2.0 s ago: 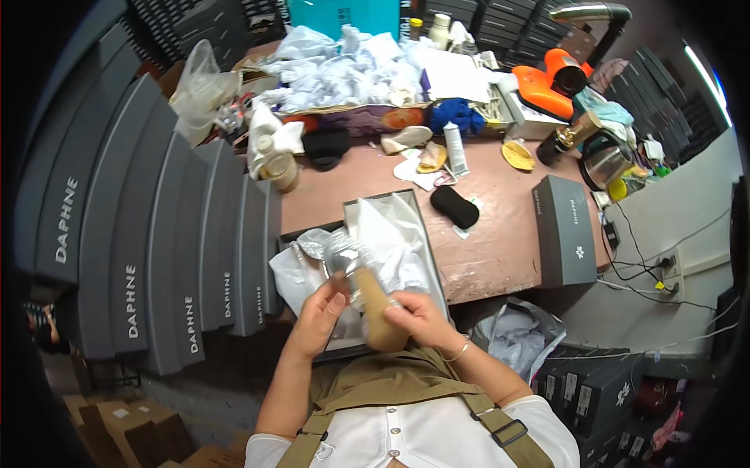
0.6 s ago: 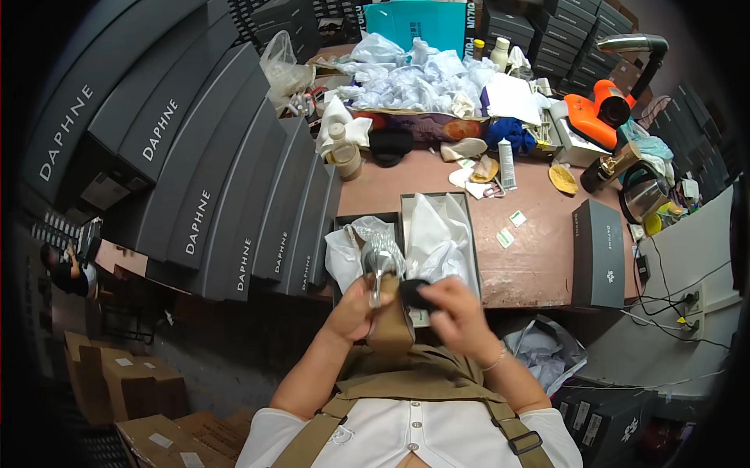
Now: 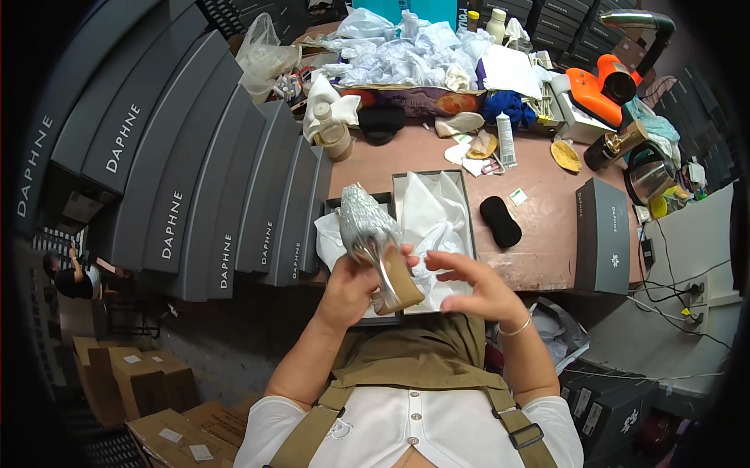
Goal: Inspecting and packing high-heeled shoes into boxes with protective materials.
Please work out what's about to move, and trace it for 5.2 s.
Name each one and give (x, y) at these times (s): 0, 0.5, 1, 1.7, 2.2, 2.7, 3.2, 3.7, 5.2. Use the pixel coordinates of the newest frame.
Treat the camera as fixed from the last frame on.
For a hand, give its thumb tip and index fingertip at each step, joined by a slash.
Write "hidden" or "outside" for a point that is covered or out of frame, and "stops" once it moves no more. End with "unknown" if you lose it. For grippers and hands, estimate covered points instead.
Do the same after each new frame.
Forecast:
silver rhinestone high-heeled shoe: (375, 246) (412, 262) (427, 258) (423, 258) (433, 286) (434, 297) (439, 305) (427, 283) (529, 255)
silver rhinestone high-heeled shoe: (360, 239) (366, 257) (355, 243) (364, 270) (370, 284) (364, 294) (363, 301) (364, 286) (308, 270)
left hand: (382, 263)/(399, 244) (364, 236)/(364, 237) (354, 277)/(352, 271) (366, 287)/(353, 271) (360, 303)/(368, 279) (354, 311)/(359, 283) (354, 313)/(358, 284) (362, 302)/(357, 276) (330, 228)/(331, 219)
right hand: (440, 302)/(432, 256) (439, 277)/(427, 263) (430, 287)/(432, 260) (429, 293)/(432, 265) (445, 325)/(449, 292) (450, 329)/(454, 299) (452, 327)/(456, 302) (446, 317)/(450, 288) (520, 235)/(514, 229)

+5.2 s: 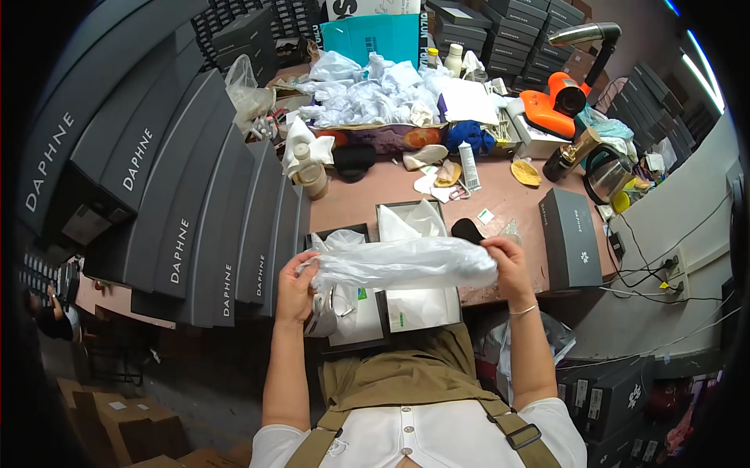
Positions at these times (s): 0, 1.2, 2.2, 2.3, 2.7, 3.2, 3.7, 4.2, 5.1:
translucent white plastic wrap: (398, 264) (360, 268) (356, 261) (388, 249) (400, 284) (398, 313) (420, 329) (428, 303) (399, 312)
translucent white plastic wrap: (422, 260) (405, 259) (403, 235) stops
left hand: (315, 261)/(315, 253) (360, 267)/(358, 257) (311, 246)/(342, 215) (360, 302)/(369, 264) (363, 298)/(364, 296) (323, 311)/(327, 303) (330, 305)/(334, 299) (334, 312)/(335, 302) (319, 289)/(314, 269)
right hand: (489, 246)/(483, 243) (427, 268)/(427, 275) (375, 293)/(374, 278) (390, 278)/(388, 268) (499, 262)/(532, 228) (468, 292)/(473, 286) (524, 308)/(529, 300) (530, 290)/(532, 289) (433, 293)/(434, 288)

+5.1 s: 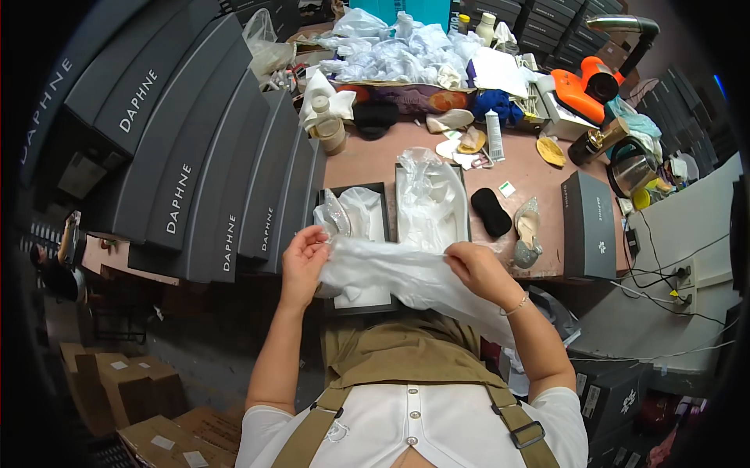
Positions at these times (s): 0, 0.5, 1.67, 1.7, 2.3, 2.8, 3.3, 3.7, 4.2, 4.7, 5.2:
silver rhinestone high-heeled shoe: (334, 219) (334, 219) (376, 304) (378, 307) (398, 336) (388, 313) (385, 312) (385, 316) (384, 311) (374, 296) (383, 307)
translucent white plastic wrap: (410, 278) (408, 248) (405, 224) (396, 227) (389, 274) (380, 258) (388, 251) (416, 272) (427, 276) (405, 263) (380, 281)
left hand: (328, 249)/(323, 228) (391, 255)/(389, 243) (360, 300)/(381, 287) (360, 305)/(384, 294) (402, 319)/(409, 288) (384, 298)/(390, 269) (379, 291)/(398, 269) (376, 290)/(379, 262) (385, 281)/(382, 259) (363, 269)/(351, 240) (360, 286)/(358, 261)
right hand: (447, 262)/(449, 257) (448, 263)/(449, 259) (433, 247)/(418, 224) (425, 252)/(407, 231) (442, 301)/(439, 288) (442, 271)/(442, 267) (415, 261)/(400, 227) (417, 305)/(406, 295) (397, 317)/(392, 304) (427, 243)/(436, 243) (373, 303)/(375, 295)

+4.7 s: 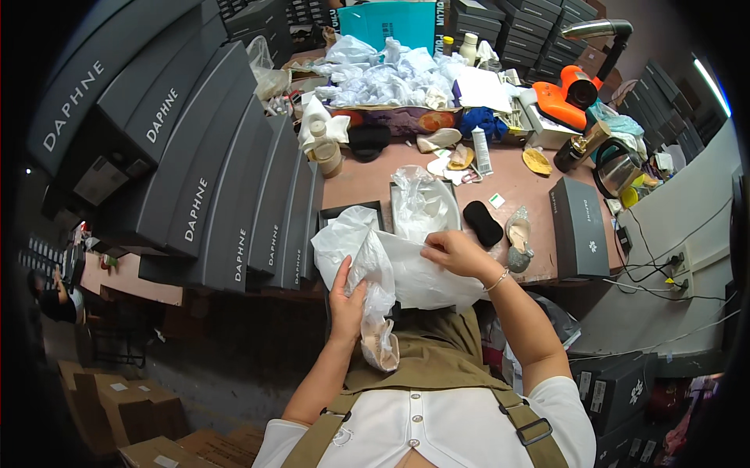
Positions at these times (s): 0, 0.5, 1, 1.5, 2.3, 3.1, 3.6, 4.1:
silver rhinestone high-heeled shoe: (376, 307) (386, 316) (383, 316) (382, 311) (388, 309) (363, 314) (379, 346) (363, 323)
translucent white plastic wrap: (404, 275) (382, 293) (380, 299) (371, 278) (385, 270) (385, 279) (393, 338) (373, 297)
left hand: (365, 283)/(352, 256) (363, 299)/(360, 276) (376, 303)/(363, 272) (372, 298)/(359, 268) (382, 286)/(375, 261) (375, 294)/(382, 262) (384, 348)/(396, 317) (360, 310)/(365, 280)
right hand: (424, 255)/(432, 255) (376, 314)/(377, 307) (396, 326)/(384, 306) (385, 297)/(381, 267) (402, 302)/(400, 261) (405, 281)/(401, 242) (412, 320)/(409, 318) (401, 304)/(407, 254)

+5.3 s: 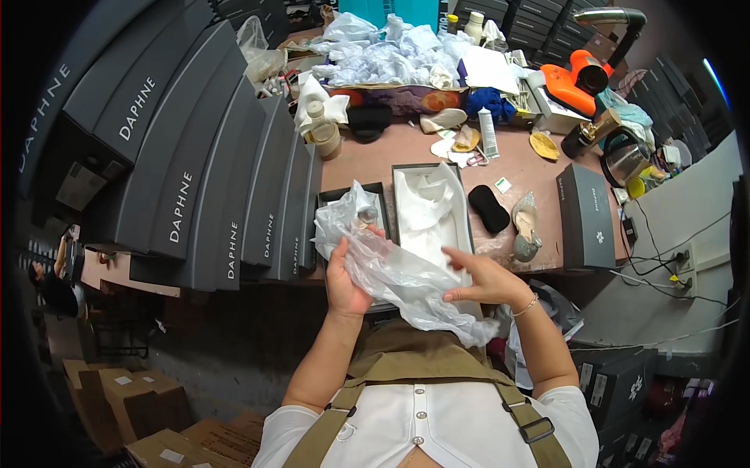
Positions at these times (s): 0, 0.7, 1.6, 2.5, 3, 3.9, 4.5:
translucent white plastic wrap: (404, 278) (391, 269) (434, 271) (445, 297) (429, 290) (421, 262) (439, 254)
left hand: (343, 238)/(366, 225) (307, 247)/(316, 232) (348, 277)/(352, 267) (347, 283)/(351, 282) (358, 279)/(368, 274) (359, 231)/(358, 179) (406, 213)/(407, 206)
right hand: (448, 293)/(446, 266) (466, 292)/(463, 288) (518, 275)/(519, 268) (538, 287)/(535, 285) (463, 296)/(459, 264) (447, 273)/(444, 266) (463, 306)/(458, 294)

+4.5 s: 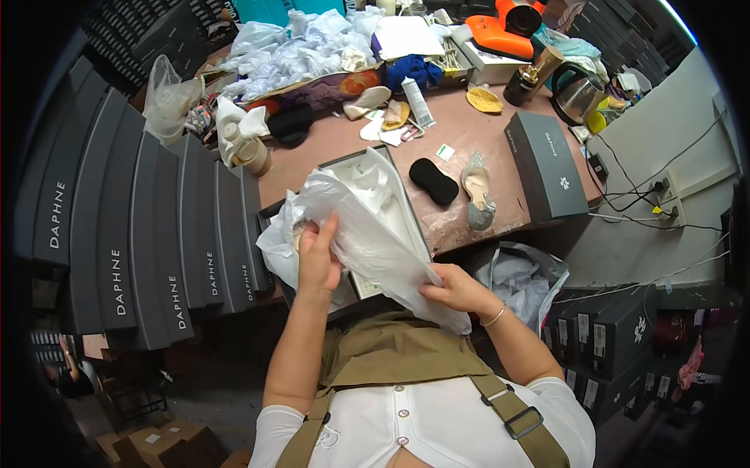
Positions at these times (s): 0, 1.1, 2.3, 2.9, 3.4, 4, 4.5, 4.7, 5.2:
silver rhinestone high-heeled shoe: (477, 193) (483, 198) (397, 336) (380, 325) (358, 339) (362, 329) (364, 336) (364, 334) (373, 320)
translucent white plastic wrap: (377, 248) (547, 186) (348, 265) (361, 283) (385, 319) (391, 300) (398, 311) (395, 310) (353, 273)
left hand: (335, 213)/(336, 205) (480, 201)/(480, 208) (383, 306)/(384, 291) (379, 316)/(384, 306) (381, 315)/(380, 272) (349, 303)/(363, 275) (375, 323)/(373, 287) (368, 321)/(365, 287) (357, 286)/(333, 258)
right hand: (423, 291)/(416, 279) (568, 230)/(565, 216) (425, 304)/(417, 295) (424, 273)/(412, 264) (402, 290)/(370, 273) (393, 319)/(390, 309) (414, 273)/(413, 268) (418, 278)/(421, 276) (347, 286)/(353, 279)

